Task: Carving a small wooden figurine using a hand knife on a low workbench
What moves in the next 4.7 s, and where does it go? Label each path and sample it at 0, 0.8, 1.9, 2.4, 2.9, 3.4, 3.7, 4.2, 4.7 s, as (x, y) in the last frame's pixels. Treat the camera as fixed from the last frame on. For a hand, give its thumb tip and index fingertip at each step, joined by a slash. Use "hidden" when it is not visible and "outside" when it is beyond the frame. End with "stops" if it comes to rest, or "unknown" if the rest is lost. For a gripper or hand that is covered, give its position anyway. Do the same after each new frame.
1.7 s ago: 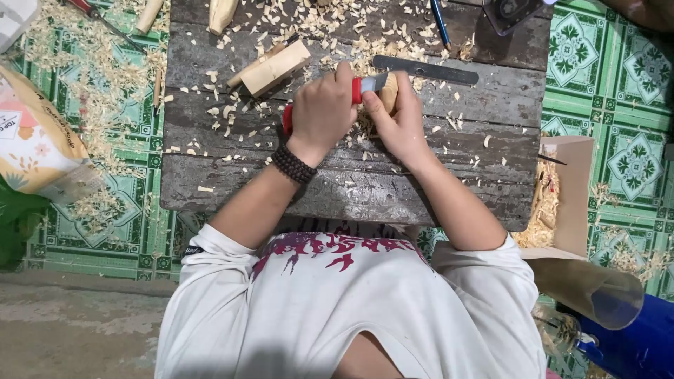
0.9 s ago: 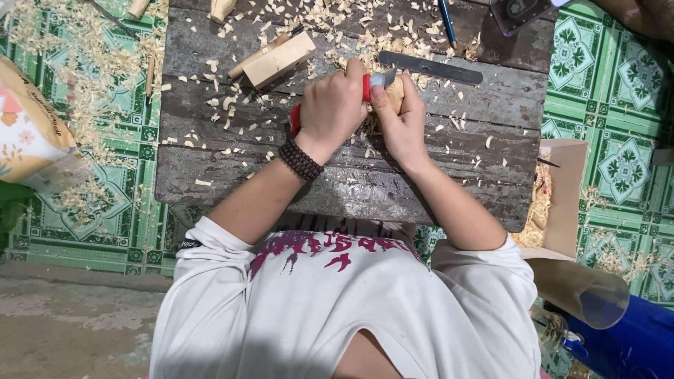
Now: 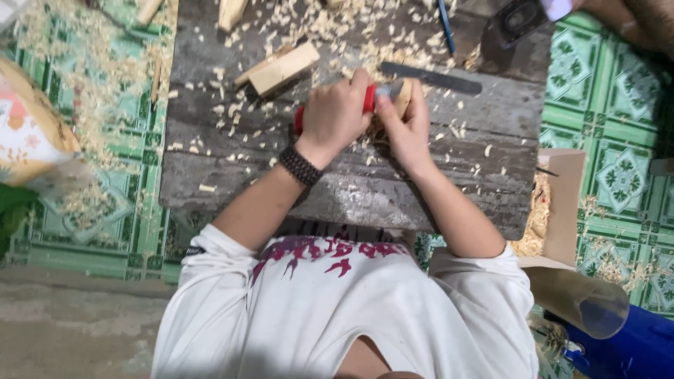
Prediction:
small partly carved wooden figurine: (401, 99) (392, 95) (387, 101) (389, 102) (387, 99) (391, 100) (390, 101) (387, 98) (387, 96)
left hand: (363, 91)/(363, 88) (359, 71)/(354, 70) (353, 90)/(355, 85) (356, 90)/(352, 93) (361, 85)/(352, 82) (364, 92)/(351, 97) (359, 87)/(345, 91) (354, 86)/(346, 88) (362, 91)/(351, 93)
right hand: (379, 98)/(387, 92) (369, 97)/(382, 77) (358, 127)/(373, 99) (354, 107)/(380, 105) (361, 97)/(373, 94) (358, 112)/(379, 96) (361, 102)/(378, 102) (361, 96)/(378, 102) (364, 106)/(368, 91)

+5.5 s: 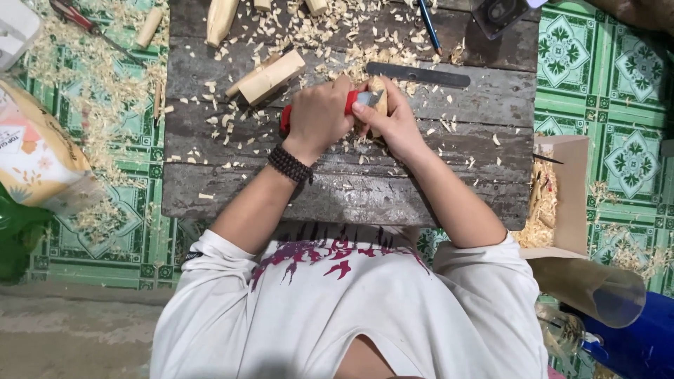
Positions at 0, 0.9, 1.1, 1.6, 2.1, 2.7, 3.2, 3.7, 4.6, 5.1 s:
left hand: (353, 102)/(343, 96) (347, 109)/(343, 97) (354, 108)/(347, 95) (365, 109)/(345, 96) (363, 101)/(348, 92) (356, 95)/(342, 94) (350, 84)/(346, 88) (357, 96)/(341, 98) (354, 104)/(340, 103) (335, 111)/(336, 106)
right hand: (352, 105)/(359, 90) (347, 109)/(361, 94) (343, 113)/(363, 88) (344, 117)/(371, 82) (348, 117)/(367, 92) (344, 111)/(370, 97) (355, 107)/(365, 100) (347, 119)/(369, 104) (350, 101)/(362, 100) (357, 117)/(355, 100)

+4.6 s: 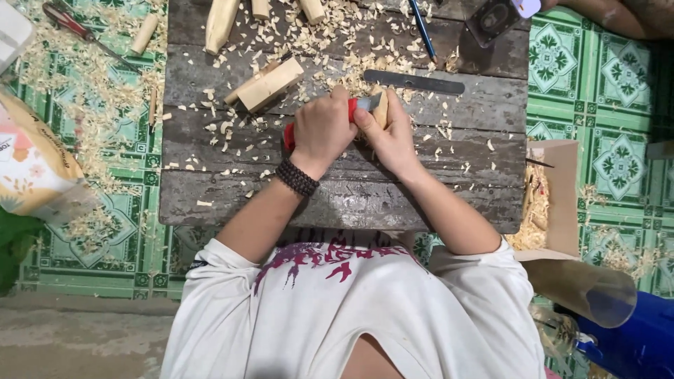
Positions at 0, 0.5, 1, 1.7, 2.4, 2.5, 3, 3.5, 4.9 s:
red utility knife: (336, 116) (326, 119) (330, 122) (330, 112) (234, 62) (275, 77) (333, 115) stops
left hand: (355, 109)/(341, 108) (335, 116)/(336, 112) (352, 127)/(341, 115) (353, 103)/(337, 107) (247, 38)/(254, 70) (279, 61)/(289, 60) (349, 106)/(344, 103) (349, 96)/(335, 99) (354, 103)/(341, 111)
right hand: (352, 107)/(364, 106) (359, 124)/(358, 106) (347, 133)/(364, 115) (350, 110)/(362, 96) (373, 103)/(373, 95) (371, 105)/(369, 88) (364, 125)/(367, 94) (348, 114)/(361, 90) (350, 119)/(362, 107)

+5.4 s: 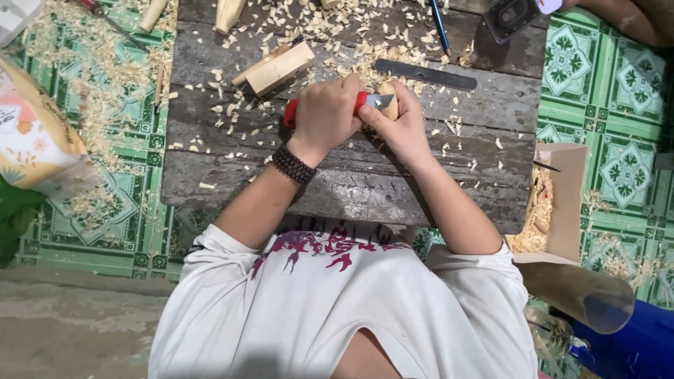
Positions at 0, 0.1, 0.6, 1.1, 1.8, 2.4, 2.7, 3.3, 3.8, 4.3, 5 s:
left hand: (364, 107)/(351, 95) (363, 108)/(349, 98) (355, 101)/(345, 93) (344, 97)/(347, 95) (350, 100)/(355, 97) (363, 104)/(353, 94) (360, 90)/(352, 86) (367, 108)/(354, 97) (362, 93)/(354, 90) (358, 87)/(350, 99) (347, 103)/(354, 103)
right hand: (355, 108)/(372, 99) (355, 109)/(373, 101) (358, 94)/(369, 109) (363, 101)/(372, 91) (359, 113)/(372, 97) (357, 108)/(378, 105) (370, 97)/(375, 101) (358, 113)/(381, 105) (365, 99)/(370, 103) (383, 99)/(379, 91) (369, 118)/(377, 91)

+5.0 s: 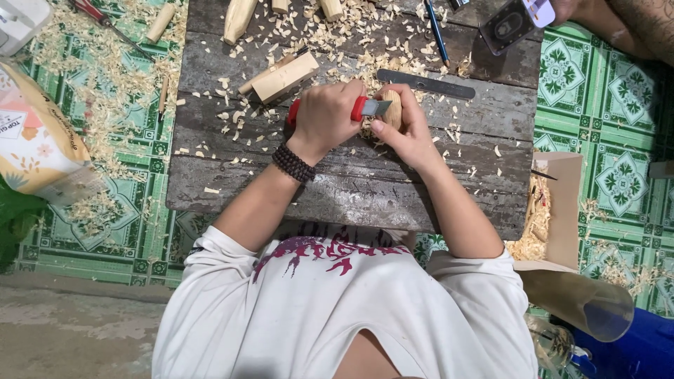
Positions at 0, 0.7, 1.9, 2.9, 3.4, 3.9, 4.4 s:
left hand: (350, 105)/(356, 105) (370, 120)/(356, 102) (372, 113)/(356, 104) (360, 114)/(354, 109) (356, 106)/(355, 104) (382, 121)/(354, 109) (361, 111)/(351, 107)
right hand: (371, 119)/(379, 94) (355, 129)/(380, 103) (361, 119)/(378, 105) (368, 116)/(383, 114) (365, 120)/(379, 107) (357, 129)/(378, 112) (366, 112)/(376, 121)

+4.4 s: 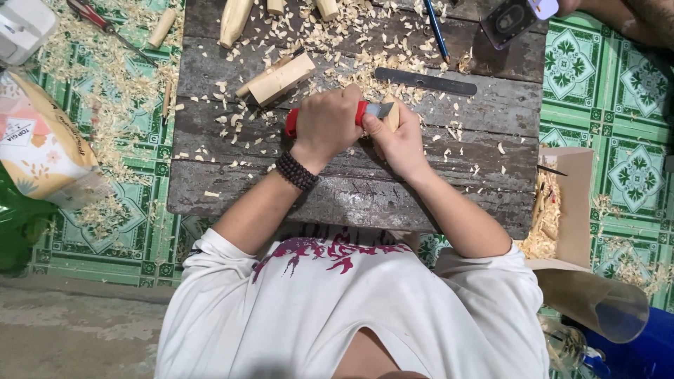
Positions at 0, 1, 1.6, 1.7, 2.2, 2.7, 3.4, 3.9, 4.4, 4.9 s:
red utility knife: (341, 116) (309, 90) (361, 117) (363, 117) (361, 111) (352, 102) (344, 81) (339, 83) (346, 87) (351, 89)
small partly carved wooden figurine: (391, 117) (410, 101) (405, 117) (403, 118) (405, 122) (394, 122) (382, 107) stops
left hand: (361, 112)/(350, 109) (337, 77)/(326, 101) (365, 118)/(364, 108) (364, 119)/(363, 108) (358, 111)/(361, 102) (363, 108)/(360, 98) (369, 94)/(366, 99) (363, 94)/(362, 103) (374, 97)/(373, 94) (370, 98)/(370, 100)
right hand: (365, 113)/(375, 122) (401, 93)/(392, 103) (404, 104)/(387, 94) (404, 104)/(386, 97) (412, 107)/(378, 87) (397, 105)/(378, 91) (373, 112)/(377, 87) (374, 108)/(381, 80) (374, 110)/(379, 82) (372, 112)/(377, 86)

